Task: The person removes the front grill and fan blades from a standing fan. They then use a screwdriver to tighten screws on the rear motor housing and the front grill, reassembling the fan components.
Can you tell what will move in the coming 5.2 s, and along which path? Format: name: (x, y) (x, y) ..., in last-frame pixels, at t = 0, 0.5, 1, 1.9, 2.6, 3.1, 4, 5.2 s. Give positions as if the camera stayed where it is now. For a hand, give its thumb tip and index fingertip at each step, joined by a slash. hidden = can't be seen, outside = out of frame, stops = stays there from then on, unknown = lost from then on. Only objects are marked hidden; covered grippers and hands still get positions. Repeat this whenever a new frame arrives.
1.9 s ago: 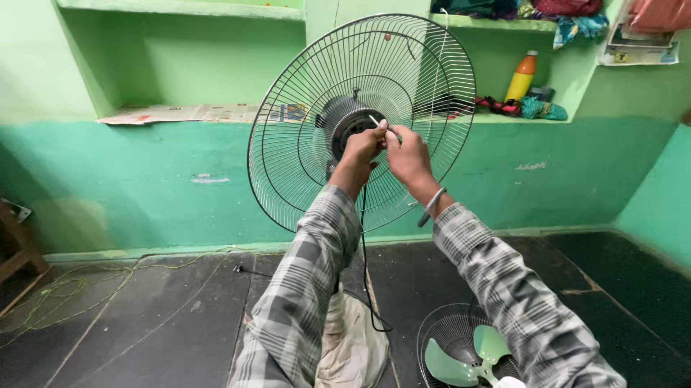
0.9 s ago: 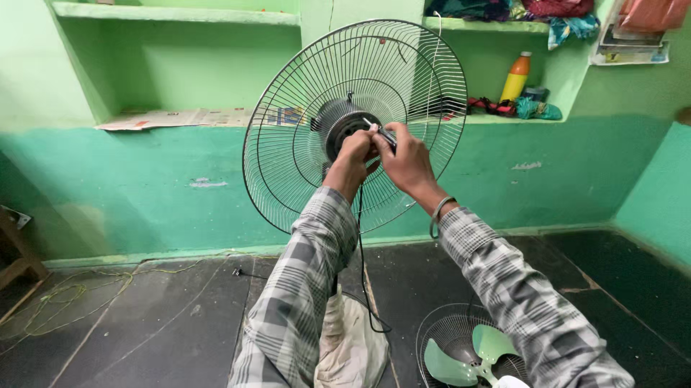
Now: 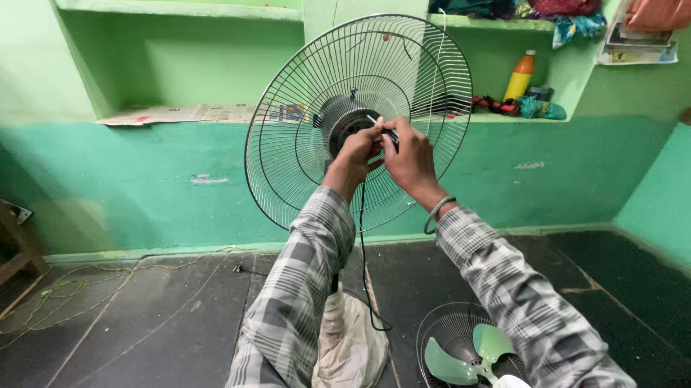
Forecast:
left hand: (380, 121)/(382, 135) (377, 121)/(380, 132) (371, 122)/(371, 134) (375, 117)/(366, 134) (373, 122)/(373, 131) stops
right hand: (385, 133)/(390, 125) (384, 129)/(389, 124) (380, 136)/(384, 134) (380, 143)/(382, 130) (379, 146)/(385, 134) (381, 151)/(383, 138) (382, 140)/(385, 128) (381, 152)/(382, 134)

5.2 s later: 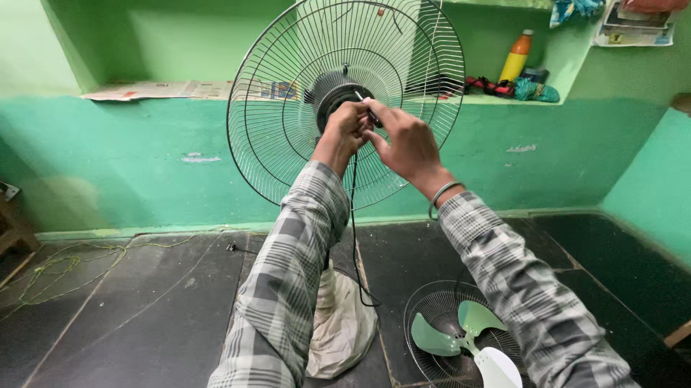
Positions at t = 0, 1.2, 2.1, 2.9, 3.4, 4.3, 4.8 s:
left hand: (369, 96)/(366, 107) (371, 100)/(364, 111) (373, 100)/(366, 112) (375, 98)/(367, 111) (373, 105)/(369, 117) (378, 103)/(378, 112) (437, 345)/(424, 354)

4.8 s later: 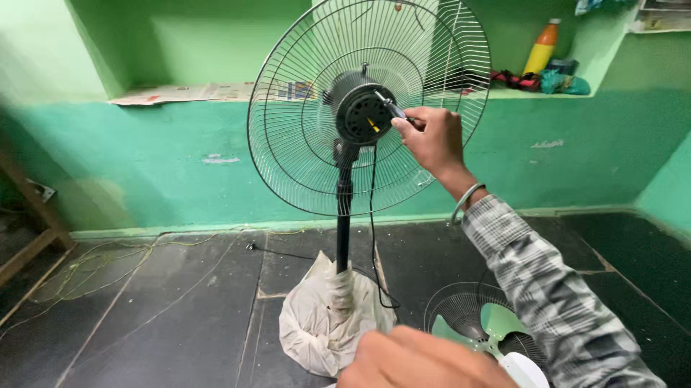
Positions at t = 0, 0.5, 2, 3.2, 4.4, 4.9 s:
left hand: (456, 346)/(442, 354) (379, 370)/outside (392, 93)/(384, 111) (389, 101)/(383, 112) (392, 105)/(393, 113) (391, 104)/(390, 114)

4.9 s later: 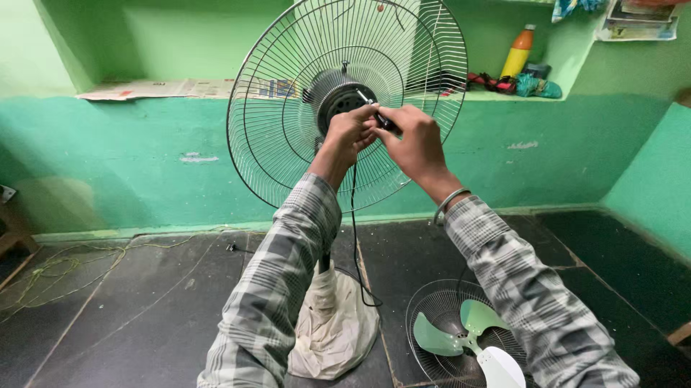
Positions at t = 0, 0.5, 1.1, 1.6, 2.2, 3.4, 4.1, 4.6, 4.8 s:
black-handled screwdriver: (379, 114) (382, 114) (383, 115) (381, 114) (385, 118) (376, 129) (344, 246) (354, 294) (346, 303)
small dark screw: hidden hidden hidden hidden hidden hidden hidden (334, 228) (311, 269)
left hand: (374, 104)/(374, 114) (375, 103)/(375, 112) (378, 106)/(378, 115) (375, 105)/(377, 116) (378, 103)/(376, 114) (349, 93)/(354, 106) (317, 177)/(322, 185) (326, 223)/(332, 228) (306, 270)/(310, 270)
right hand: (379, 127)/(384, 109) (380, 126)/(388, 109) (383, 124)/(388, 114) (378, 121)/(386, 111) (380, 126)/(385, 110) (384, 157)/(387, 137) (368, 261)/(353, 251) (362, 291)/(355, 290) (349, 294)/(346, 303)

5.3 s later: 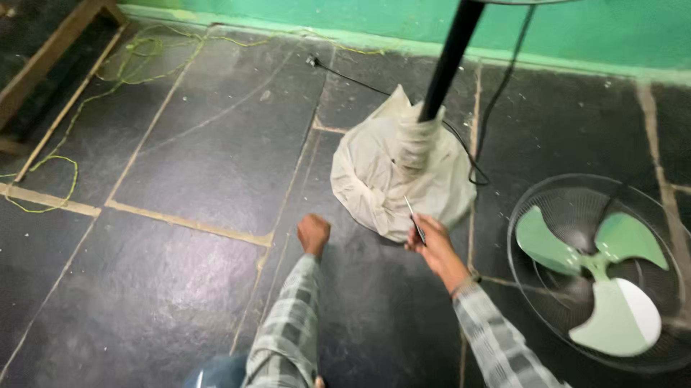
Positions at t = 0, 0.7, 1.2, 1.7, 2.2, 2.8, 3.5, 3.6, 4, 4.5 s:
black-handled screwdriver: (417, 224) (402, 248) (408, 206) outside outside outside outside outside outside outside
small dark screw: (370, 191) (327, 237) hidden hidden hidden (349, 232) stops
left hand: (323, 223)/(321, 225) (329, 236)/(325, 237) (367, 195)/(367, 195) unknown
right hand: (417, 217)/(412, 218) (401, 237)/(394, 238) (415, 199)/(401, 200) outside outside outside outside outside outside outside

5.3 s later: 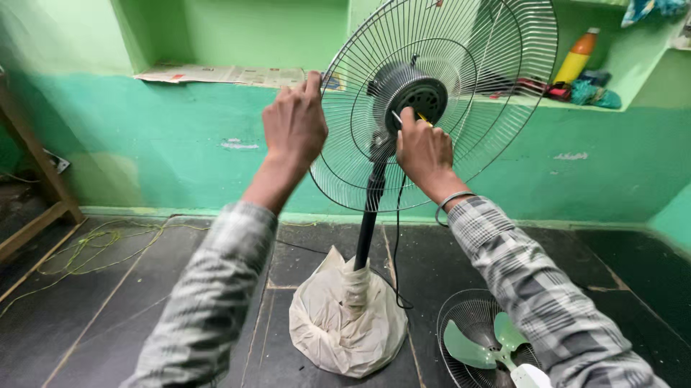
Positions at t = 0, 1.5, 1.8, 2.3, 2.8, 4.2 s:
left hand: (311, 97)/(312, 73) (407, 127)/(400, 117) (411, 144)/(412, 123) (408, 118)/(401, 110) (415, 138)/(398, 131) (420, 129)/(419, 120)
right hand: (401, 132)/(408, 120) (426, 119)/(422, 114) stops

